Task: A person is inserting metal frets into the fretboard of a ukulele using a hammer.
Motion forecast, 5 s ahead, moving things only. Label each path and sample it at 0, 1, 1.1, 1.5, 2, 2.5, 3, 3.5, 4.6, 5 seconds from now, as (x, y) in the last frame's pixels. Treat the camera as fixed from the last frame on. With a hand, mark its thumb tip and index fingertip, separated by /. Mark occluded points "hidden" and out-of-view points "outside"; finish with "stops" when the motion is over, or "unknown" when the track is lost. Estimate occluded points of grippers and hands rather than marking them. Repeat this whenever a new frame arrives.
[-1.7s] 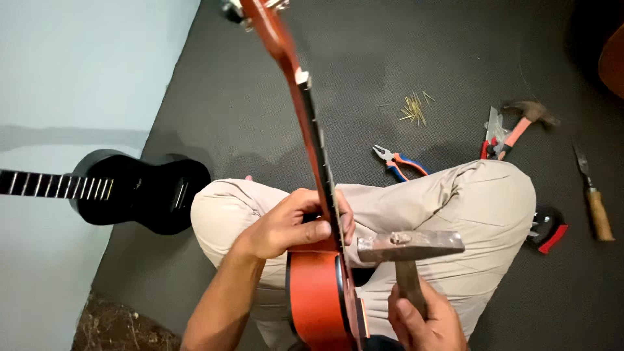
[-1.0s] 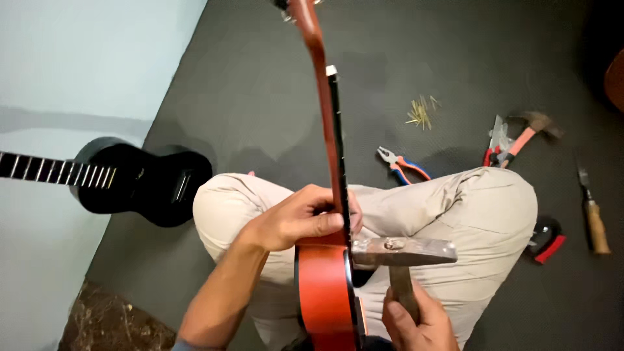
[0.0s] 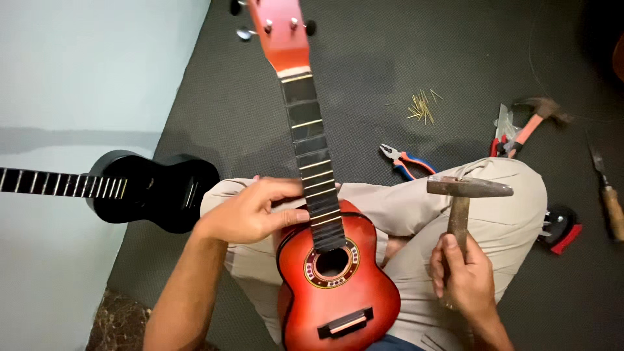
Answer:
red ukulele: (323, 205) (330, 195) (333, 189) (344, 178) (342, 177) (339, 177) (338, 178) (339, 179) (355, 184) (355, 184)
wooden-handled cross-peen hammer: (458, 220) (442, 212) (443, 209) (427, 195) (374, 144) (333, 130) stops
left hand: (310, 216)/(316, 213) (331, 201)/(347, 185) (335, 195)/(350, 181) (345, 180)/(357, 164) (351, 186)/(355, 173) (351, 184)/(352, 176) (349, 184)/(352, 175) (347, 183)/(351, 173) (346, 202)/(360, 184) (347, 202)/(363, 183)
right hand: (446, 237)/(442, 253) (444, 233)/(437, 246) (444, 232)/(440, 248) (431, 222)/(433, 237) (374, 166)/(381, 154) (449, 105)/(449, 98) (443, 118)/(443, 117) (443, 112)/(444, 108) (373, 203)/(364, 197) (372, 201)/(363, 194)

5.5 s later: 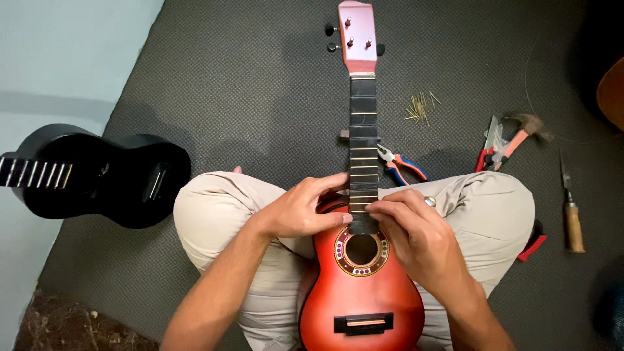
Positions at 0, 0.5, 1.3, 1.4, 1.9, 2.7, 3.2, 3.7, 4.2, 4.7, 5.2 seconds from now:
red ukulele: (364, 197) (363, 196) (361, 198) (361, 198) (362, 198) (360, 201) (351, 222) stops
brass fret wire: (359, 212) (360, 210) (363, 212) (364, 212) (362, 211) (386, 209) (388, 198) (359, 167) stops
left hand: (354, 216)/(369, 196) (357, 211)/(358, 205) (355, 212)/(367, 197) (356, 212)/(369, 198) (355, 212)/(361, 202) (346, 176)/(368, 169) (352, 167)/(368, 155) (339, 167)/(366, 166) (338, 167)/(365, 177) (347, 170)/(353, 183) (347, 170)/(353, 183)
right hand: (379, 216)/(371, 207) (377, 215)/(370, 209) (379, 223)/(374, 210) (380, 220)/(375, 210) (378, 213)/(378, 207) (406, 226)/(399, 224) (409, 221)/(403, 219) (387, 172)/(381, 167) (388, 172)/(383, 167) (390, 179)/(386, 164) (382, 187)/(382, 170)

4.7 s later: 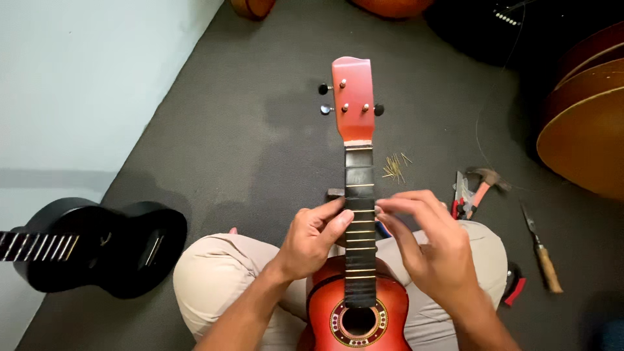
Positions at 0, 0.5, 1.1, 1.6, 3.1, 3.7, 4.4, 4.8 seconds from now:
left hand: (349, 215)/(354, 226) (348, 215)/(354, 226) (349, 216)/(346, 232) (351, 214)/(364, 214) (356, 223)/(370, 208) (350, 216)/(359, 230) (354, 221)/(367, 217) (352, 219)/(367, 219)
right hand: (386, 219)/(381, 207) (381, 226)/(379, 212) (382, 228)/(377, 213) (380, 228)/(378, 214) (377, 219)/(380, 224) (377, 213)/(380, 221) stops

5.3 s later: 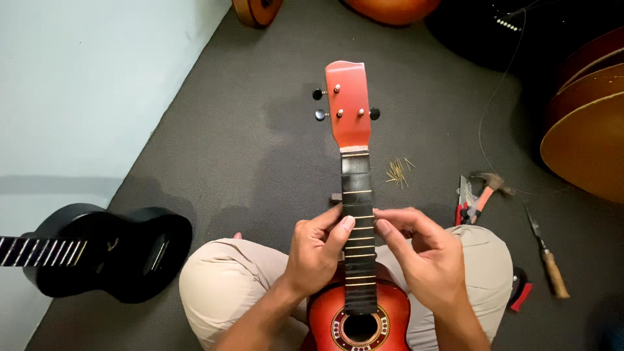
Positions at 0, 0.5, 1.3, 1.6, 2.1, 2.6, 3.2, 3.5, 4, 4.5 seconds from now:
left hand: (350, 220)/(366, 219) (351, 220)/(368, 219) (351, 221)/(362, 224) (342, 219)/(359, 230) (340, 221)/(365, 206) (340, 221)/(363, 229) (342, 221)/(366, 208) (338, 220)/(362, 214) (340, 221)/(366, 213) (340, 221)/(365, 218)
right hand: (382, 227)/(375, 214) (379, 232)/(375, 220) (377, 221)/(373, 211) (368, 219)/(369, 208) (371, 223)/(371, 209) (374, 224)/(369, 207) (379, 224)/(375, 210) (376, 227)/(374, 217) stops

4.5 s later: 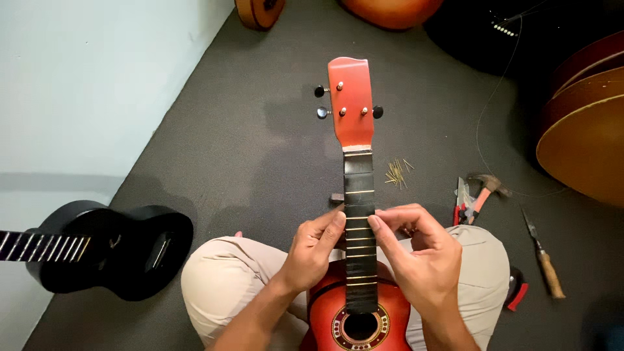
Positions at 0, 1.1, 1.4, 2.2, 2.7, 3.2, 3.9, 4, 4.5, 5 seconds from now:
red ukulele: (362, 265) (362, 267) (362, 265) (362, 265) (362, 265) (359, 263) (359, 262) (359, 263) (384, 264) (391, 261)
brass fret wire: (359, 217) (361, 217) (361, 217) (362, 217) (360, 217) (360, 215) (356, 213) (357, 214) (389, 212) (398, 209)
left hand: (341, 218)/(366, 216) (348, 221)/(350, 240) (349, 221)/(361, 232) (348, 221)/(358, 235) (347, 219)/(349, 240) (349, 218)/(363, 221) (355, 222)/(364, 220) (351, 221)/(364, 220) (381, 211)/(368, 232) (389, 220)/(393, 227)
right hand: (374, 221)/(378, 219) (375, 220)/(376, 220) (376, 220)/(377, 219) (377, 220)/(378, 221) (374, 218)/(377, 221) (385, 217)/(378, 212) (373, 215)/(372, 215) (375, 215)/(373, 216) (400, 218)/(404, 213) (420, 218)/(413, 225)

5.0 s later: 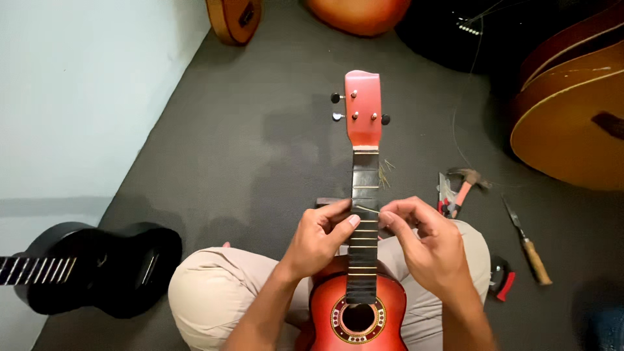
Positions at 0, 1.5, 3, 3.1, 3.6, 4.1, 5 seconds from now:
red ukulele: (363, 257) (345, 260) (343, 256) (341, 254) (341, 256) stops
wooden-handled cross-peen hammer: (331, 201) (331, 201) (331, 201) (331, 201) (349, 216) (404, 213) (386, 246)
brass fret wire: (367, 208) (348, 212) (346, 210) (343, 208) stops
left hand: (358, 219)/(364, 225) (339, 215)/(318, 237) (338, 213)/(345, 217) (349, 211)/(357, 212) (336, 213)/(345, 205) (338, 208)/(342, 215) (339, 211)/(338, 219)
right hand: (387, 214)/(381, 222) (360, 216)/(364, 218) (358, 212)/(354, 209) (367, 196)/(362, 195) (338, 246)/(339, 230) (398, 248)/(405, 208) (375, 291)/(390, 247)

